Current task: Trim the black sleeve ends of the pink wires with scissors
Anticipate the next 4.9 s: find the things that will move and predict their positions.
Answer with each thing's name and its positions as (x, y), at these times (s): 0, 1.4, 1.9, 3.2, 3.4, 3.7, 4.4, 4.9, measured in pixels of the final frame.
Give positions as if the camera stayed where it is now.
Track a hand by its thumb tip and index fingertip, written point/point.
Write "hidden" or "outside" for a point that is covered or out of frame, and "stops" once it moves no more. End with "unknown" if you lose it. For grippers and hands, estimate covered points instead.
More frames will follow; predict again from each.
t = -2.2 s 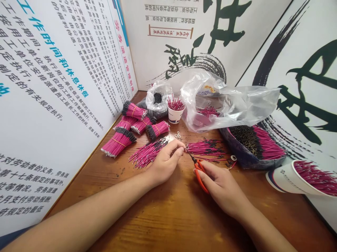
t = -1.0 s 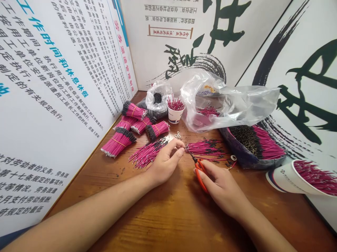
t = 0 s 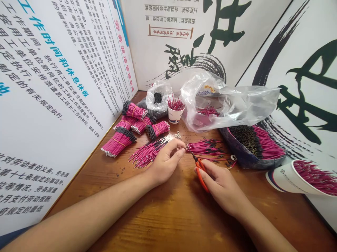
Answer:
red-handled scissors: (200, 167) (213, 156) (205, 167) (201, 166) stops
left hand: (185, 149)/(186, 152) (192, 171)/(193, 170) (194, 170)/(194, 170) (185, 149)/(188, 152) stops
right hand: (196, 169)/(201, 179) (213, 159)/(211, 158) (199, 171)/(200, 170) (198, 168)/(200, 173) (198, 169)/(200, 175) (197, 169)/(199, 175) stops

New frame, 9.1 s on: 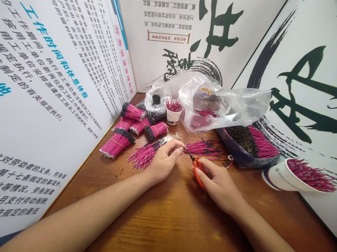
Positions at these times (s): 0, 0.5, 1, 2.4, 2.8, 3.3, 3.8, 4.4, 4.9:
red-handled scissors: (196, 166) (198, 165) (196, 166) (196, 166) (197, 166) (197, 166) (196, 167) (208, 157) (215, 157)
left hand: (183, 148)/(184, 153) (184, 149)/(185, 152) (184, 148)/(185, 152) (184, 146)/(184, 154) (184, 148)/(184, 155) (183, 147)/(184, 153) (182, 149)/(182, 156) (180, 147)/(183, 155) (181, 163)/(180, 164)
right hand: (193, 168)/(199, 177) (194, 167)/(199, 176) (193, 169)/(198, 179) (193, 169)/(197, 178) (194, 168)/(199, 178) (193, 168)/(200, 178) (193, 169)/(197, 178) (205, 160)/(204, 166) (214, 159)/(214, 164)

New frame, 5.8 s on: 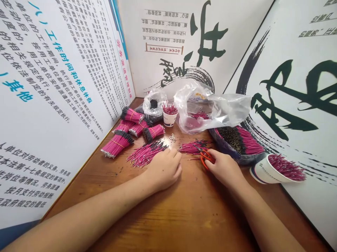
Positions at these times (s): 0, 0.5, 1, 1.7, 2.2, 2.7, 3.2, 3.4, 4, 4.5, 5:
red-handled scissors: (204, 157) (195, 161) (200, 158) (191, 164) stops
pink wire with black sleeve: hidden (186, 158) (186, 155) (179, 147) stops
left hand: (180, 164)/(177, 164) (181, 159)/(179, 162) (178, 155)/(178, 158) (177, 148)/(179, 151) stops
right hand: (206, 159)/(204, 159) (193, 164)/(194, 167) (195, 160)/(198, 167) (187, 166)/(193, 174) stops

